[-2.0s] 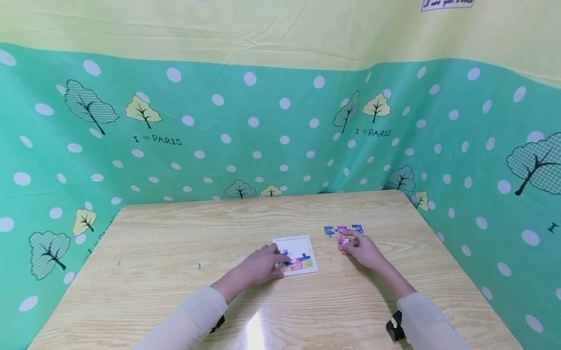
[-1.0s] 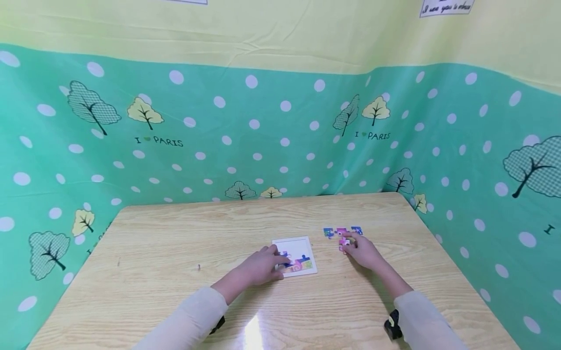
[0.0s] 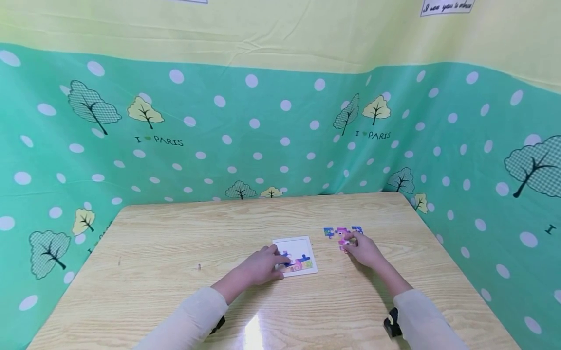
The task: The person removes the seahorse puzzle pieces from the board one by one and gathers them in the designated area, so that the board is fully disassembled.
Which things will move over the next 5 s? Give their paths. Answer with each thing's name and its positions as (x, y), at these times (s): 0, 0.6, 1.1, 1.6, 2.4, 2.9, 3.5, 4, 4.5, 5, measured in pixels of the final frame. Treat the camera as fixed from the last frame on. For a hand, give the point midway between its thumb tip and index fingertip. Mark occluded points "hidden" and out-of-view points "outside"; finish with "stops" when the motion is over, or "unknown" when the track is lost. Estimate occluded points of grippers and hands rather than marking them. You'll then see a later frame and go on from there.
right hand: (343, 245) (342, 247) (342, 246) (341, 245) (314, 245) (292, 250) (284, 253) (284, 255) stops

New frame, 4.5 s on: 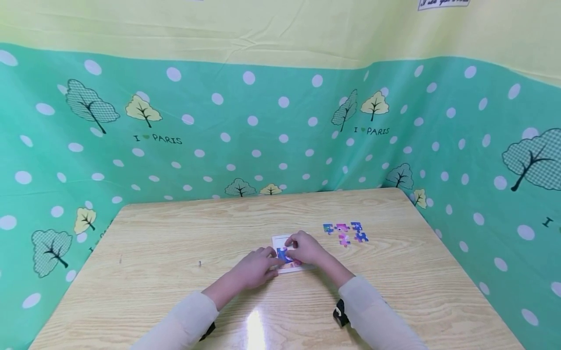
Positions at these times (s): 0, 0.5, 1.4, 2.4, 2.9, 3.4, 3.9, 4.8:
blue puzzle piece with white patch: (283, 253) (282, 253) (282, 252) (283, 252) (283, 254) (283, 252) (284, 250) (293, 245)
right hand: (282, 253) (281, 254) (283, 252) (284, 253) (285, 253) (284, 252) (285, 249) (294, 244)

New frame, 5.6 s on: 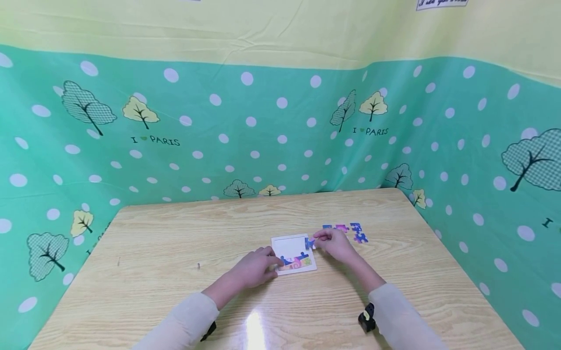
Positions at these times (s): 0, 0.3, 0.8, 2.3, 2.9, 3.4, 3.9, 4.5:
blue puzzle piece with white patch: (310, 243) (315, 243) (324, 244) (328, 242) stops
right hand: (312, 243) (316, 242) (324, 242) (327, 243) (329, 244) (327, 244) (315, 248) (305, 256)

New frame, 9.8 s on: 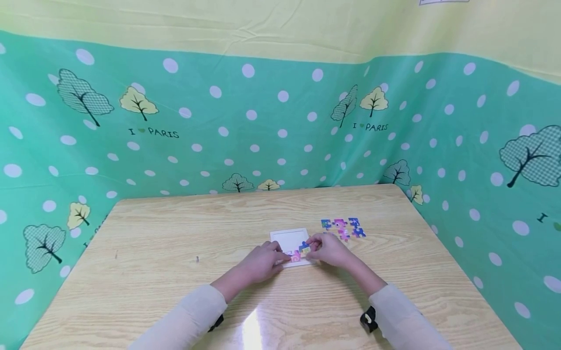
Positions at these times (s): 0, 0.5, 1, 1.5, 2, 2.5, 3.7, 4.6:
blue and yellow corner puzzle piece: (305, 249) (302, 251) (303, 251) (304, 249) (304, 249) (306, 249) (317, 249) (328, 248)
right hand: (303, 253) (300, 255) (302, 254) (302, 254) (303, 254) (305, 253) (316, 252) (327, 251)

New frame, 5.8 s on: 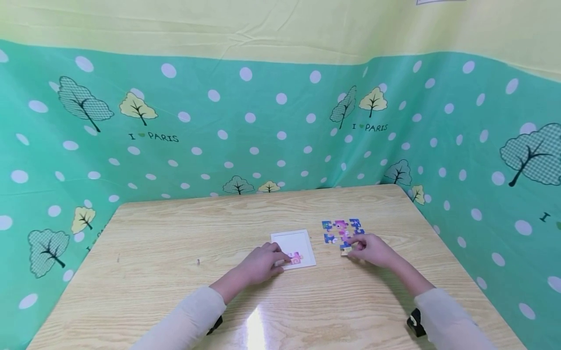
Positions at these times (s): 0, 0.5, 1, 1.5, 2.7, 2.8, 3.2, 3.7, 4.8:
blue and yellow corner puzzle piece: (346, 249) (353, 249) (362, 250) (364, 247) (366, 243) (365, 243) (365, 243) hidden (365, 242)
right hand: (346, 251) (354, 251) (362, 252) (364, 249) (368, 245) (368, 245) (366, 246) (354, 245) (320, 251)

